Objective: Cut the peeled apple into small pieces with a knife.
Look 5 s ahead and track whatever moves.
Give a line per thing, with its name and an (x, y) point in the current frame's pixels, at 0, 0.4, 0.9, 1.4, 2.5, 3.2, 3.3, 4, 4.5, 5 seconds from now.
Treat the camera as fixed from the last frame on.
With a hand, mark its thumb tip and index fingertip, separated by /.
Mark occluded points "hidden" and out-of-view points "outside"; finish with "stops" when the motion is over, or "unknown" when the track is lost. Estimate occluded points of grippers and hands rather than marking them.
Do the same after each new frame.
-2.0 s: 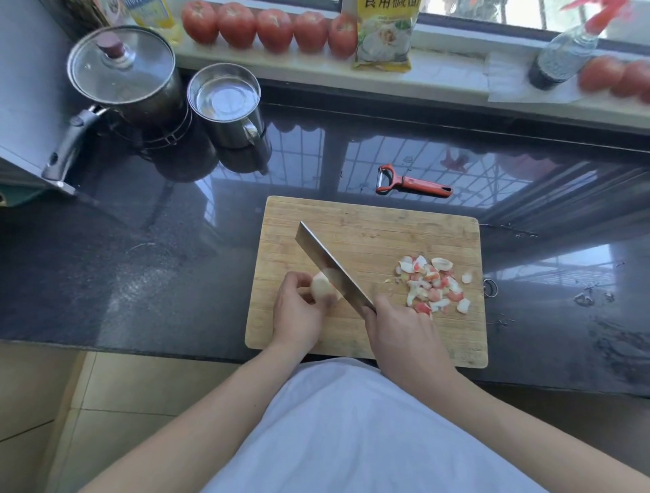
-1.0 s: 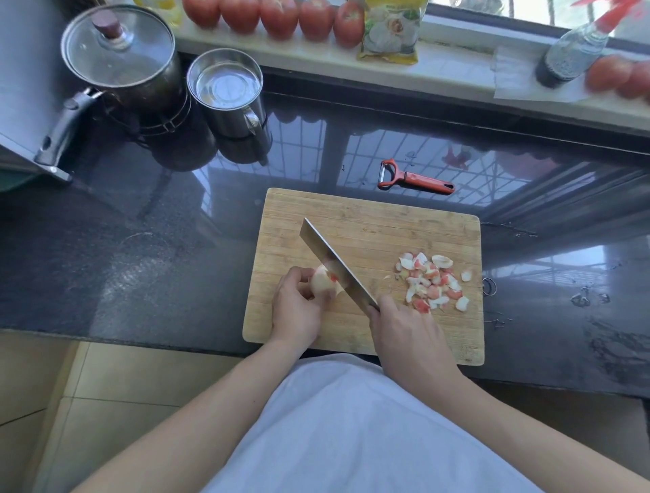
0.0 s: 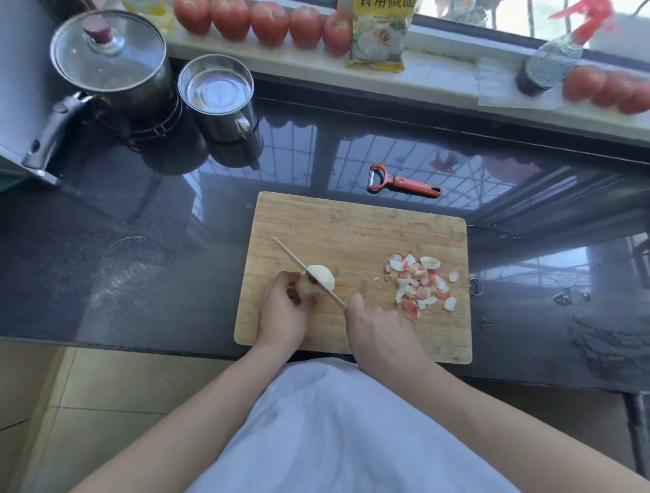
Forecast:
steel cleaver with wooden handle: (319, 283) (310, 270) (292, 257) (278, 241) (306, 272) (281, 248) (275, 244) (295, 260) (285, 248) (297, 251)
peeled apple: (316, 282) (312, 277) (300, 267) (287, 256) (316, 276) (291, 258) (288, 255) (285, 253) (279, 248) (304, 260)
left hand: (320, 291)/(305, 280) (314, 291)/(303, 282) (296, 270)/(280, 257) (291, 267)/(278, 257) (305, 278)/(305, 278) (290, 260)/(281, 255) (287, 255)/(277, 250) (287, 257)/(279, 259) (285, 247)/(270, 246) (305, 262)/(294, 270)
right hand: (369, 321)/(361, 319) (361, 302)/(350, 301) (340, 287)/(331, 287) (320, 269)/(315, 271) (355, 314)/(347, 308) (336, 273)/(325, 272) (327, 265)/(316, 266) (346, 289)/(337, 288) (334, 273)/(325, 275) (351, 287)/(337, 278)

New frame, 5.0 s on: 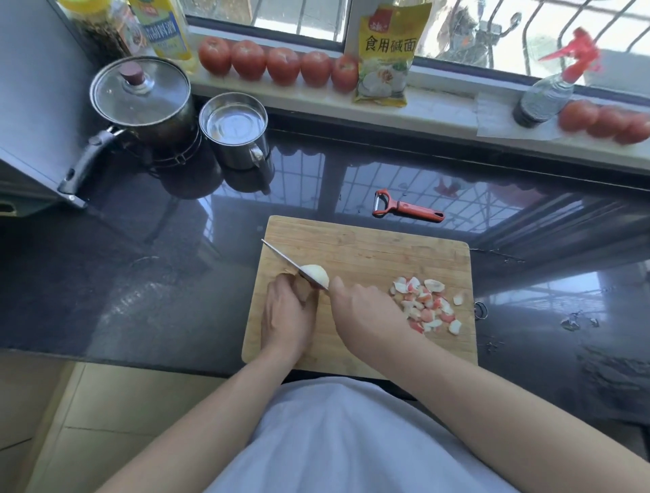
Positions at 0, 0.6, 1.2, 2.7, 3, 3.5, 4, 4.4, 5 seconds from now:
steel cleaver with wooden handle: (304, 272) (286, 256) (360, 261) (344, 275) stops
peeled apple: (311, 282) (297, 274) (308, 277) (369, 322) (375, 316) (374, 317) (363, 329) (361, 308) (362, 331)
left hand: (312, 283)/(301, 291) (296, 266)/(290, 274) (305, 273)/(301, 268) (368, 318)/(376, 324) (377, 314)/(385, 325) (381, 298)/(376, 327) (366, 305)/(396, 330) (363, 309)/(356, 314) (363, 304)/(380, 331)
right hand: (355, 307)/(342, 299) (333, 278)/(319, 272) (374, 295)/(373, 298) (374, 308)/(357, 308) (380, 302)/(360, 303) (376, 298)/(348, 313) (365, 307)/(338, 317) (355, 291)/(350, 299) (362, 307)/(340, 319)

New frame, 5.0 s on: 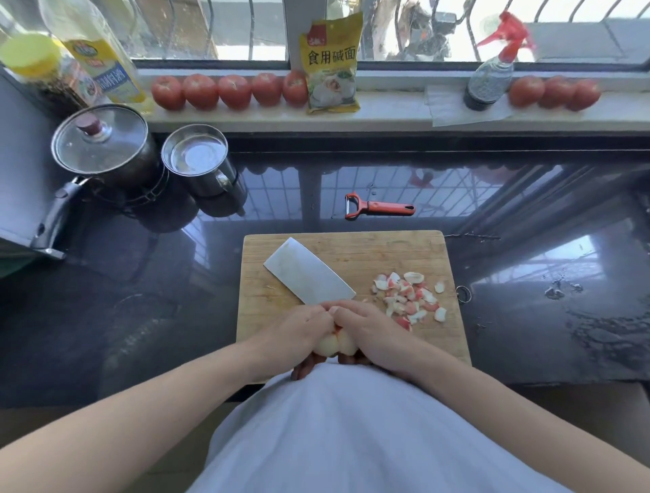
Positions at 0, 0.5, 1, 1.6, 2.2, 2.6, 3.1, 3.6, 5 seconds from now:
steel cleaver with wooden handle: (316, 282) (316, 282) (319, 287) (320, 310) (316, 323) (314, 324) (306, 316) (307, 314) (296, 318)
peeled apple: (336, 335) (335, 341) (279, 319) (306, 326) (303, 330) (303, 331) (304, 330) (305, 330) (300, 328)
left hand: (334, 309)/(353, 332) (339, 320)/(340, 344) (282, 327)/(275, 311) (318, 335)/(296, 324) (313, 337)/(296, 330) (314, 335)/(296, 330) (316, 336)/(297, 329) (316, 337)/(296, 330) (309, 327)/(287, 329)
right hand: (333, 312)/(315, 327) (331, 318)/(325, 333) (332, 326)/(327, 286) (354, 339)/(368, 356) (359, 355)/(367, 365) (358, 354)/(367, 365) (348, 346)/(357, 356) (344, 340)/(357, 353) (338, 342)/(343, 349)

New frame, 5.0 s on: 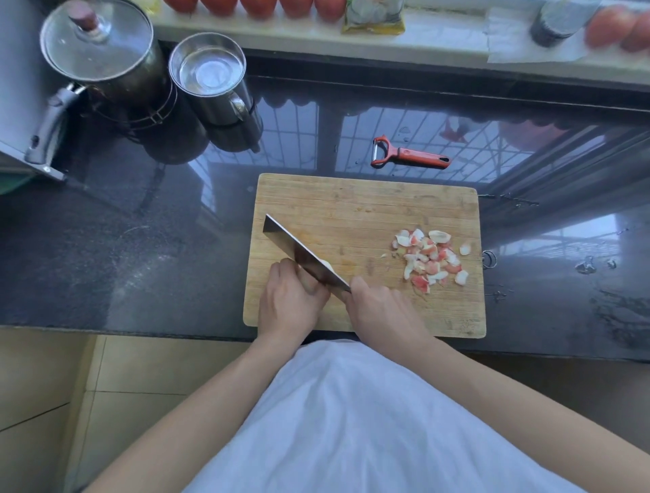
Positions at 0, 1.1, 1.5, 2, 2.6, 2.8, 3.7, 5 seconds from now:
steel cleaver with wooden handle: (315, 265) (306, 256) (281, 255) (285, 253) (303, 216) (320, 215) (368, 259) (369, 215)
peeled apple: (316, 276) (307, 273) (300, 264) (301, 261) (293, 248) (301, 242) (324, 265) (328, 255)
left hand: (325, 277)/(302, 276) (306, 275)/(295, 281) (290, 259)/(287, 277) (293, 255)/(292, 268) (300, 262)/(286, 244) (308, 250)/(298, 233) (335, 281)/(319, 241) (322, 258)/(319, 237)
right hand: (356, 295)/(362, 302) (336, 285)/(349, 288) (345, 309)/(330, 292) (343, 288)/(332, 281) (325, 238)/(327, 237) (342, 235)/(335, 233) (388, 284)/(393, 294) (377, 225)/(370, 236)

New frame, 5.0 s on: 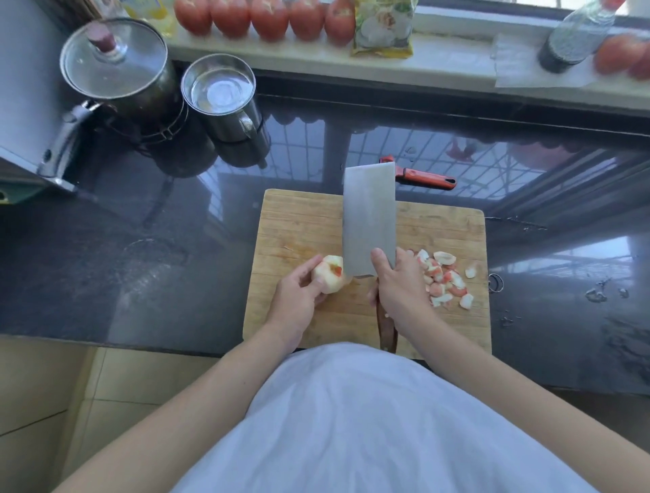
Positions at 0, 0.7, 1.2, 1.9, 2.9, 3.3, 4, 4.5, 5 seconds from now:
steel cleaver with wooden handle: (372, 236) (374, 230) (368, 231) (383, 227) (371, 229) (368, 229) (377, 235) (378, 235) (379, 247)
peeled apple: (330, 274) (335, 272) (334, 273) (341, 268) (339, 268) (337, 268) (340, 266) (344, 268) (347, 273)
left hand: (324, 278)/(321, 255) (337, 272)/(328, 256) (336, 272)/(317, 258) (338, 263)/(330, 245) (338, 262)/(329, 245) (335, 264)/(328, 251) (341, 261)/(331, 252) (346, 266)/(339, 252) (347, 270)/(342, 254)

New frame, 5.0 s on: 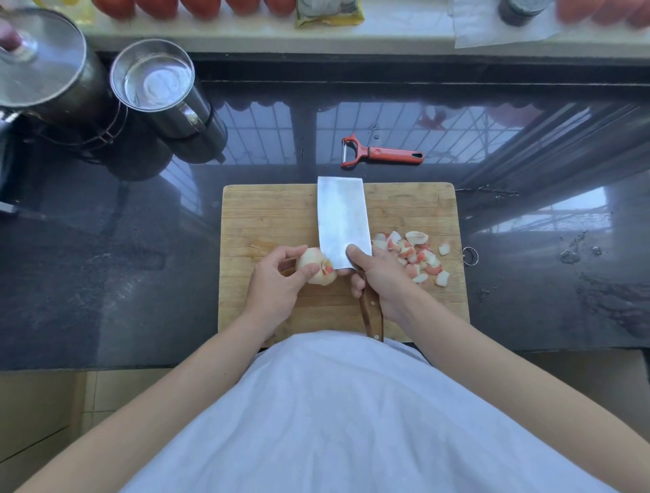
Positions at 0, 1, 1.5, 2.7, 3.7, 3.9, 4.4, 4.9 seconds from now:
steel cleaver with wooden handle: (346, 236) (440, 256) (494, 277) (384, 254) (382, 250) (379, 249) (383, 250) (378, 250)
peeled apple: (317, 266) (313, 262) (313, 262) (330, 280) (335, 290) (337, 290) (339, 291) (333, 292)
left hand: (316, 264)/(309, 248) (324, 308)/(328, 308) (391, 265)/(403, 242) (327, 299)/(332, 261) (357, 303)/(329, 287) (358, 302)/(328, 286) (361, 299)/(329, 289) (352, 305)/(330, 284)
right hand: (348, 247)/(341, 252) (439, 267)/(429, 267) (494, 291)/(483, 289) (390, 267)/(380, 268) (387, 270)/(381, 275) (384, 270)/(380, 278) stops

